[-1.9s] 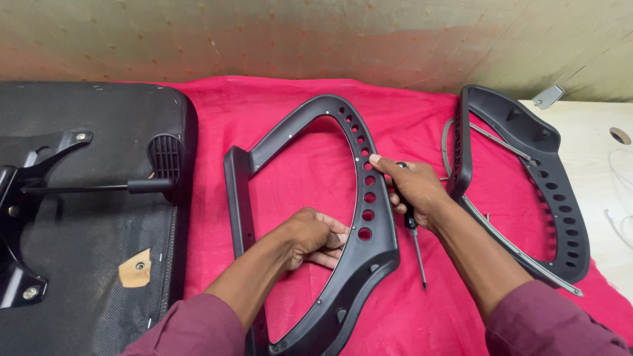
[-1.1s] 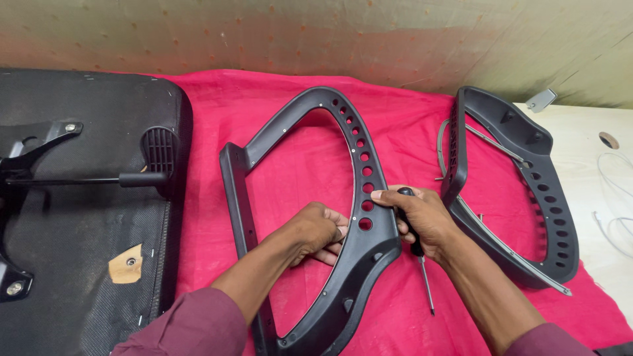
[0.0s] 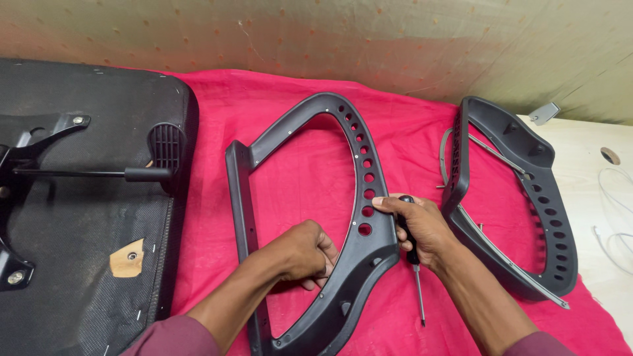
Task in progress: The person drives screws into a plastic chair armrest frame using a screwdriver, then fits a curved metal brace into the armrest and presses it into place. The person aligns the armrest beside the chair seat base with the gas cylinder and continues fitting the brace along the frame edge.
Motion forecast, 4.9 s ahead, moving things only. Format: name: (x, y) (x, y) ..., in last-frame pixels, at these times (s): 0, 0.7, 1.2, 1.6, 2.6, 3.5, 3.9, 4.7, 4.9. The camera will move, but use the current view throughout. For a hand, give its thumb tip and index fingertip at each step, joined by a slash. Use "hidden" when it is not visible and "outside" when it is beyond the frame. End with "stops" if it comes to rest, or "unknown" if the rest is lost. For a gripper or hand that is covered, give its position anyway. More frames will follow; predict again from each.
black plastic armrest frame with holes: (376, 229) (378, 228) (384, 205) (397, 189) (397, 181) (391, 191) (390, 201) (380, 211) (380, 211)
black-handled screwdriver: (413, 258) (414, 258) (423, 261) (426, 312) (437, 298) (441, 313) (444, 327) (438, 339) (440, 338)
left hand: (322, 271)/(337, 270) (320, 278)/(328, 283) (346, 253)/(355, 265) (374, 235)/(379, 242) (376, 254)/(371, 257) (358, 184)/(361, 195) (359, 177)/(356, 179) (323, 147)/(334, 155) (323, 145)/(330, 155)
right hand: (378, 202)/(379, 210) (377, 199)/(385, 214) (404, 191)/(407, 206) (401, 234)/(400, 255) (407, 237)/(411, 252) (399, 260)/(404, 262) (401, 275)/(409, 278) (393, 293)/(398, 288) (397, 294)/(405, 291)

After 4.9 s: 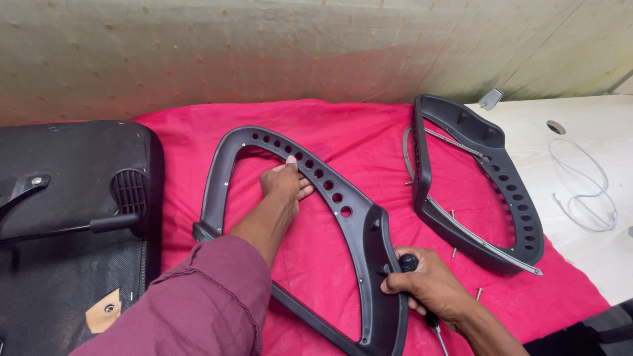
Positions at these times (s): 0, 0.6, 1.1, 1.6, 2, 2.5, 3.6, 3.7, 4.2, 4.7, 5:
black plastic armrest frame with holes: (356, 210) (355, 204) (353, 201) (354, 200) (356, 201) (355, 200) (350, 195) (352, 195) (356, 196) (334, 194) (330, 198)
black-handled screwdriver: (432, 318) (442, 304) (446, 296) (447, 291) (449, 292) (450, 292) (447, 281) (448, 283) (420, 239) (349, 191) (338, 196)
left hand: (291, 157)/(300, 165) (286, 159)/(293, 165) (280, 166)/(289, 161) (280, 166)/(291, 164) (282, 170)/(292, 166) (278, 174)/(287, 168) (273, 154)/(286, 162) (274, 154)/(287, 162) (280, 154)/(293, 161) (277, 169)/(280, 169) (280, 169)/(284, 170)
right hand: (386, 286)/(392, 281) (394, 274)/(401, 270) (399, 268)/(408, 267) (402, 266)/(414, 264) (404, 266)/(416, 263) (403, 262)/(409, 262) (395, 254)/(403, 252) (395, 254)/(403, 251) (392, 261)/(403, 253) (313, 158)/(315, 150) (307, 165)/(308, 156)

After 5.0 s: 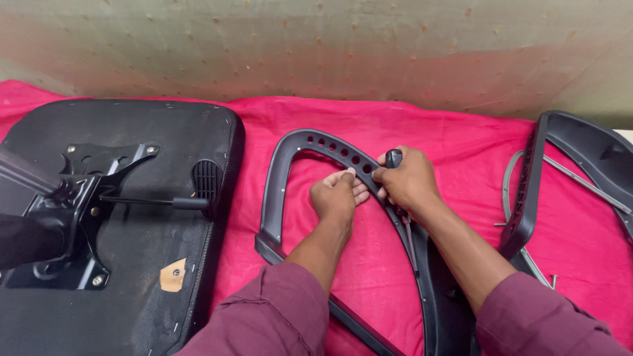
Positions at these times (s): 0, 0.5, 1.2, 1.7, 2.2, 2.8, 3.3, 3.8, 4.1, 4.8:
black plastic armrest frame with holes: (396, 213) (399, 216) (397, 220) (397, 219) (395, 220) (393, 220) (420, 216) (411, 234) (409, 235) (404, 224)
black-handled screwdriver: (405, 215) (405, 221) (404, 225) (405, 225) (405, 227) (404, 227) (393, 242) (367, 256) stops
right hand: (377, 175)/(381, 165) (380, 174)/(385, 173) (379, 176)/(382, 176) (380, 179)/(383, 179) (380, 179)/(383, 180) (379, 178)/(382, 179) (364, 193)/(371, 179) (360, 174)/(358, 166) (359, 174)/(358, 169) (356, 179)/(362, 175)

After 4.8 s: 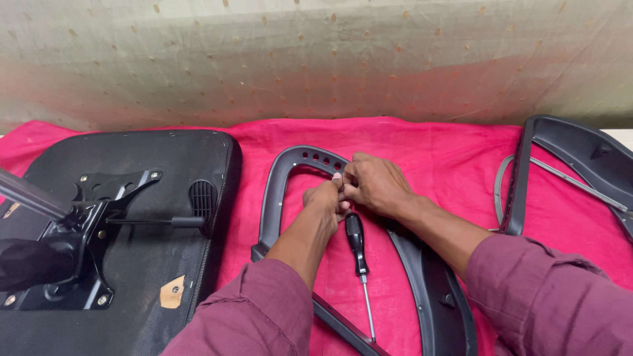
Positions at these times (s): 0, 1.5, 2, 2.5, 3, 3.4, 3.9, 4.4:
black plastic armrest frame with holes: (398, 229) (409, 214) (401, 235) (409, 223) (411, 223) (412, 223) (405, 228) (409, 229)
right hand: (347, 188)/(352, 184) (345, 184)/(354, 182) (342, 183)/(356, 176) (343, 183)/(356, 171) (353, 170)/(362, 163) (376, 156)/(371, 160) (367, 169)/(370, 174) (371, 168)/(373, 173)

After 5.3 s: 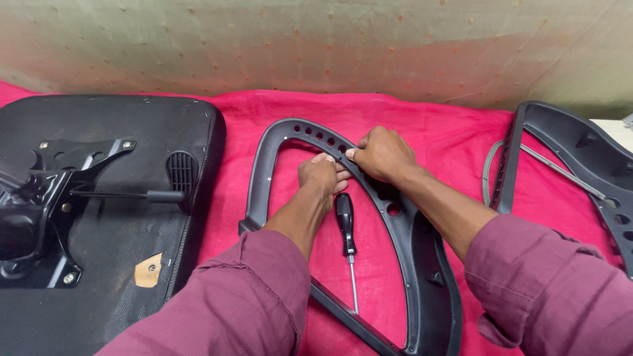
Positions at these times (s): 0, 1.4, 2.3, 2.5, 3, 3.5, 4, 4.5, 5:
left hand: (330, 161)/(341, 156) (331, 159)/(341, 156) (329, 159)/(338, 160) (329, 159)/(339, 158) (331, 157)/(341, 157) (333, 164)/(344, 160) (320, 147)/(332, 155) stops
right hand: (349, 155)/(361, 153) (346, 154)/(356, 152) (344, 152)/(356, 149) (344, 152)/(356, 149) (344, 152)/(355, 148) (341, 149)/(355, 156) (339, 149)/(351, 144) (339, 150)/(354, 154) (341, 153)/(351, 151)

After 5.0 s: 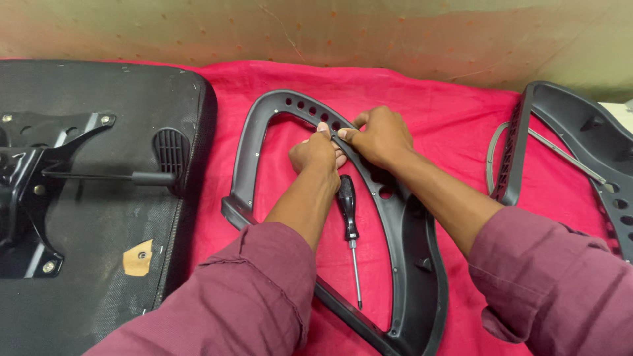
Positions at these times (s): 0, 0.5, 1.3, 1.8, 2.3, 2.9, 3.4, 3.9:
black plastic armrest frame with holes: (394, 193) (384, 203) (386, 199) (385, 202) (385, 204) (386, 208) (384, 207) (385, 200)
small silver screw: hidden hidden (344, 162) (333, 147) stops
right hand: (344, 134)/(355, 133) (371, 155)/(363, 147) (349, 155)/(346, 156) (341, 146)/(339, 141) (345, 143)/(344, 136) (340, 143)/(337, 134) (343, 144)/(340, 131) (344, 143)/(342, 132)

